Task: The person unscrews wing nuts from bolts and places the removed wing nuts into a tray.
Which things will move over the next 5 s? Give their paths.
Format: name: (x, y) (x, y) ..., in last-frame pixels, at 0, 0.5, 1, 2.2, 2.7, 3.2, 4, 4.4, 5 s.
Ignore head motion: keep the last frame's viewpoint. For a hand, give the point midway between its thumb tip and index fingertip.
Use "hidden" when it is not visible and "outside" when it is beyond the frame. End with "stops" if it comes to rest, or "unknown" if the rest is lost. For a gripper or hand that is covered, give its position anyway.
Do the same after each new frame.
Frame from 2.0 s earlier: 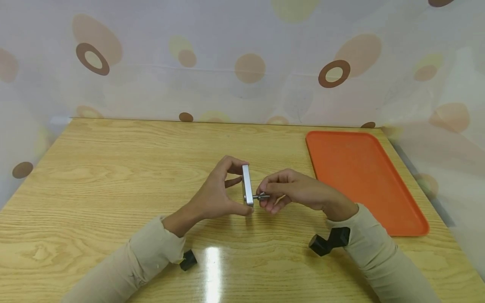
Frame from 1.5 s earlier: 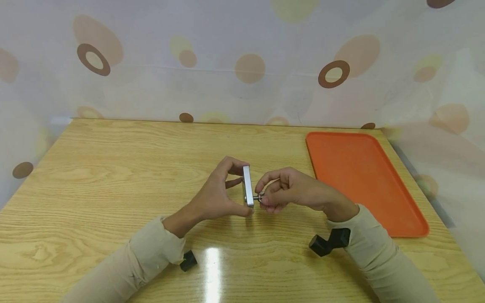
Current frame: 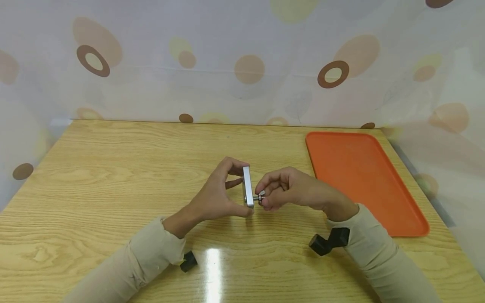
right hand: (266, 198) (265, 191) (267, 194) (265, 188) (265, 192) (266, 194) (265, 185) (267, 189) (266, 192)

